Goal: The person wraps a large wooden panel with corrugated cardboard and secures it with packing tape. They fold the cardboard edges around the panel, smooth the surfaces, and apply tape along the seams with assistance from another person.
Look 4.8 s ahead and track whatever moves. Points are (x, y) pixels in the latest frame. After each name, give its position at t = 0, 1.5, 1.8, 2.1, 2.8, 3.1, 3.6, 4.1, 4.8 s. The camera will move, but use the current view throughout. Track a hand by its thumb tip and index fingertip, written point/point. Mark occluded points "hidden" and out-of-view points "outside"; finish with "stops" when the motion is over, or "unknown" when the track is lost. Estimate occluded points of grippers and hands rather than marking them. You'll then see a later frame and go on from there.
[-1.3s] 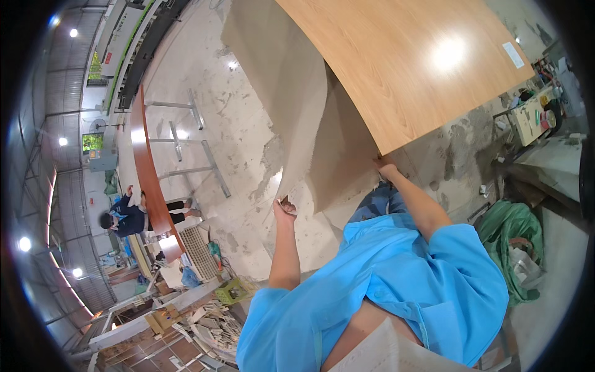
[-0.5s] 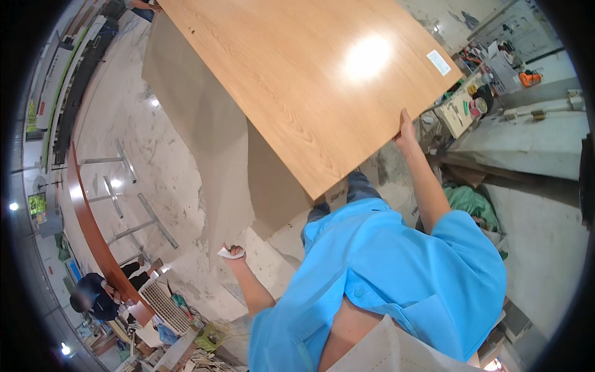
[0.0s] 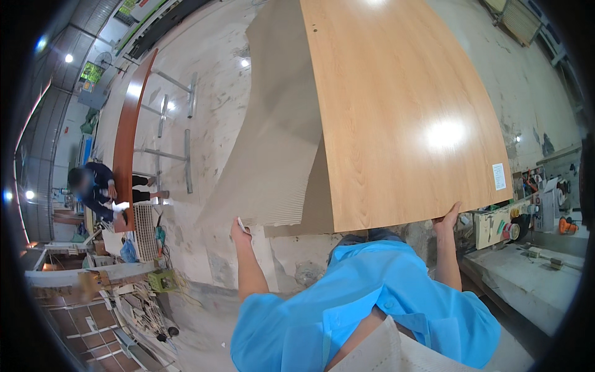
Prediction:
large light wooden panel: (400, 102) (384, 87) (386, 89) (394, 99) (415, 104) (425, 113) (421, 110) (422, 100) (425, 102)
corrugated cardboard sheet: (274, 121) (252, 141) (258, 140) (263, 151) (313, 151) (319, 146) (309, 131) (274, 132) (238, 153)
small white paper slip: (243, 226) (247, 230) (247, 227) (255, 232) (300, 234) (314, 232) (329, 227) (251, 224) (193, 243)
left hand: (235, 217)/(238, 216) (234, 220)/(236, 219) (234, 217)/(237, 215) (239, 221)/(242, 218) (282, 223)/(285, 220) (301, 217)/(304, 215) (311, 212)/(315, 207) (227, 212)/(232, 205) (185, 227)/(190, 224)
right hand: (461, 202)/(448, 198) (467, 195)/(449, 190) (472, 194)/(453, 191) (486, 194)/(467, 191) (492, 194)/(481, 195) (497, 198)/(485, 199) stops

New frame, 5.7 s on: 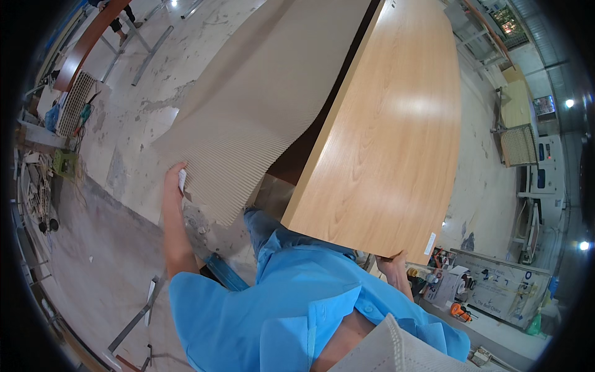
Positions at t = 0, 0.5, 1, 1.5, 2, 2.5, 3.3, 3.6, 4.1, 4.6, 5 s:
large light wooden panel: (390, 121) (386, 136) (387, 141) (382, 142) (390, 119) (389, 122) (396, 114) (383, 122) (379, 133) (368, 143) (369, 137)
corrugated cardboard sheet: (260, 98) (266, 129) (256, 133) (245, 129) (250, 92) (245, 90) (248, 79) (236, 92) (241, 107) (234, 141) (230, 163)
small white paper slip: (182, 179) (224, 203) (252, 213) (266, 238) (188, 184) (185, 175) (184, 171) (197, 189) (200, 194) (265, 249) (278, 256)
left hand: (184, 162)/(185, 160) (220, 184)/(221, 185) (243, 191)/(241, 187) (261, 214)/(263, 213) (181, 161)/(188, 167) (180, 156)/(186, 156) (178, 152)/(183, 152) (192, 167)/(197, 168) (193, 177)/(195, 177) (263, 226)/(264, 234) (278, 232)/(280, 233)
right hand: (405, 247)/(391, 240) (408, 248)/(394, 244) (407, 245)/(393, 237) (400, 251)/(386, 242) (395, 249)/(382, 240) (393, 245)/(379, 239) (393, 244)/(378, 235) (395, 246)/(380, 238) (402, 249)/(384, 242) (392, 241)/(373, 239) (385, 231)/(368, 229)

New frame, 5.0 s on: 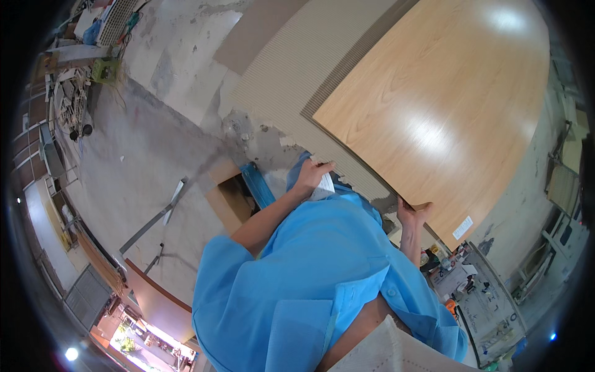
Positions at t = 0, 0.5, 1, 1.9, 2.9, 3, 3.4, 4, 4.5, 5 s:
large light wooden panel: (451, 98) (455, 95) (454, 97) (456, 93) (465, 77) (465, 78) (461, 83) (475, 119) stops
corrugated cardboard sheet: (297, 74) (302, 71) (301, 73) (300, 73) (333, 27) (332, 22) (331, 26) (401, 44) (402, 37) (397, 40)
small white paper slip: (324, 186) (326, 184) (323, 183) (327, 182) (284, 147) (266, 134) (259, 120) (285, 130) (310, 141) (313, 95)
left hand: (331, 161)/(332, 163) (331, 161)/(330, 166) (328, 157)/(327, 165) (331, 158)/(330, 165) (278, 120)/(282, 119) (260, 105)/(267, 104) (259, 90)/(261, 93) (323, 150)/(326, 148) (338, 119)/(334, 110) (345, 81)/(346, 43)
right hand: (434, 200)/(418, 189) (436, 203)/(422, 191) (437, 201)/(422, 191) (438, 199)/(423, 187) (435, 199)/(418, 188) (436, 199)/(418, 188) (434, 195)/(411, 186) (411, 72)/(418, 92) (385, 84)/(385, 91) (389, 85)/(405, 80)

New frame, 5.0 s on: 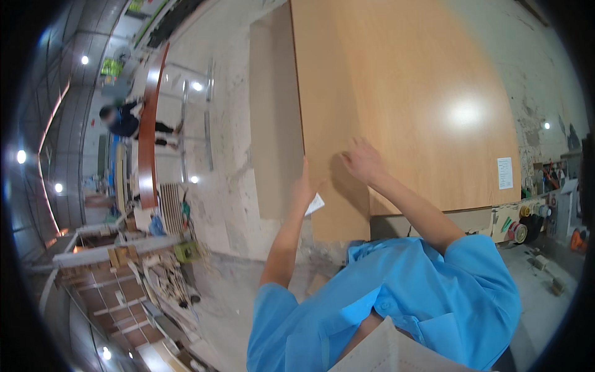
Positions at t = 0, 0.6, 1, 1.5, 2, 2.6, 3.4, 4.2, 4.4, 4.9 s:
corrugated cardboard sheet: (330, 116) (346, 126) (345, 120) (341, 113) (392, 155) (438, 198) (387, 191) (311, 107) (320, 112) (336, 148)
corrugated cardboard sheet: (276, 116) (276, 116) (276, 116) (276, 116) (276, 116) (276, 116) hidden (229, 56) (206, 52) (266, 32)
small white paper slip: (314, 205) (334, 223) (336, 240) (334, 237) (331, 234) (340, 225) (324, 163) (188, 199) (149, 214) (191, 311)
left hand: (325, 179)/(304, 156) (334, 196)/(317, 176) (335, 215)/(322, 196) (336, 228)/(325, 208) (328, 207)/(327, 195) (330, 217)/(332, 219) (313, 155)/(313, 154) (181, 192)/(184, 194) (143, 202)/(147, 204) (128, 285)/(146, 291)
right hand: (342, 159)/(351, 143) (311, 108)/(316, 90) (311, 48)/(312, 34) (304, 31)/(305, 18) (323, 68)/(320, 52) (399, 180)/(409, 164) (362, 183)/(372, 161) (319, 171)/(326, 152) (315, 168)/(322, 150) (326, 191)/(328, 176)

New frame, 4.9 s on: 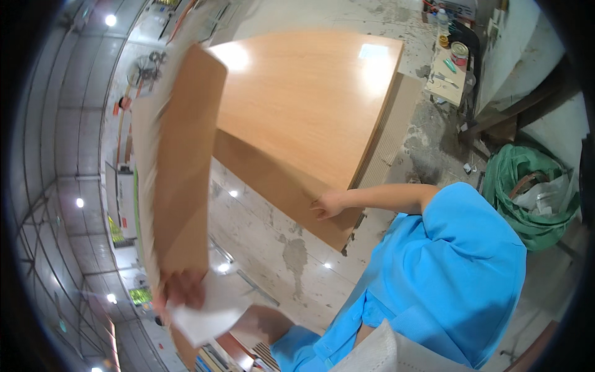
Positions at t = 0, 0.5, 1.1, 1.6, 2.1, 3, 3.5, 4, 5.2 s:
corrugated cardboard sheet: (284, 186) hidden hidden (298, 165) (298, 165) (298, 165) (282, 231) (294, 199) (228, 172)
corrugated cardboard sheet: (181, 167) (286, 113) (322, 110) (321, 95) (321, 95) (318, 64) (290, 20) (285, 11) (293, 12)
small white paper slip: (209, 312) (427, 97) (406, 144) (419, 102) (446, 81) stops
left hand: (155, 290)/(165, 289) (402, 62)/(415, 63) (395, 115)/(402, 115) (403, 91)/(406, 92) (376, 108)/(390, 107) (399, 167)/(408, 169) (324, 263)/(327, 268) (351, 243)/(343, 240) (370, 160)/(367, 149)
right hand: (319, 218)/(313, 210) (437, 53)/(409, 62) (407, 40)/(403, 43) (426, 106)/(425, 109) (448, 79)/(455, 92) outside outside outside outside

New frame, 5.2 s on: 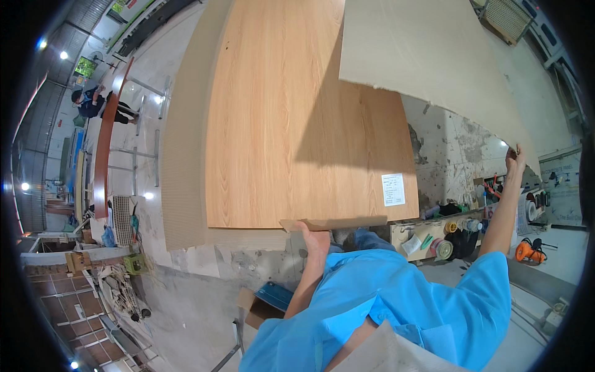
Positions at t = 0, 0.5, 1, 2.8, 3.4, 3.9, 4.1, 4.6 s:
large light wooden panel: (293, 116) (293, 116) (313, 106) (325, 96) (325, 110) (326, 112) (324, 113) (321, 114)
corrugated cardboard sheet: (186, 130) (210, 128) (225, 98) (393, 106) (336, 119) (326, 104) stops
corrugated cardboard sheet: (428, 51) (450, 105) (460, 93) (435, 141) (426, 156) (420, 163) (423, 169) (432, 189)
left hand: (291, 225)/(304, 209) (327, 220)/(334, 212) (331, 212)/(343, 209) (298, 211)/(323, 215) (310, 209)/(331, 211) stops
right hand: (519, 143)/(519, 142) (546, 142)/(545, 138) (520, 121)/(520, 120) (533, 176)/(529, 169) (474, 200)/(470, 195) (455, 206)/(451, 202) (455, 212)/(453, 207) (462, 225)/(461, 219)

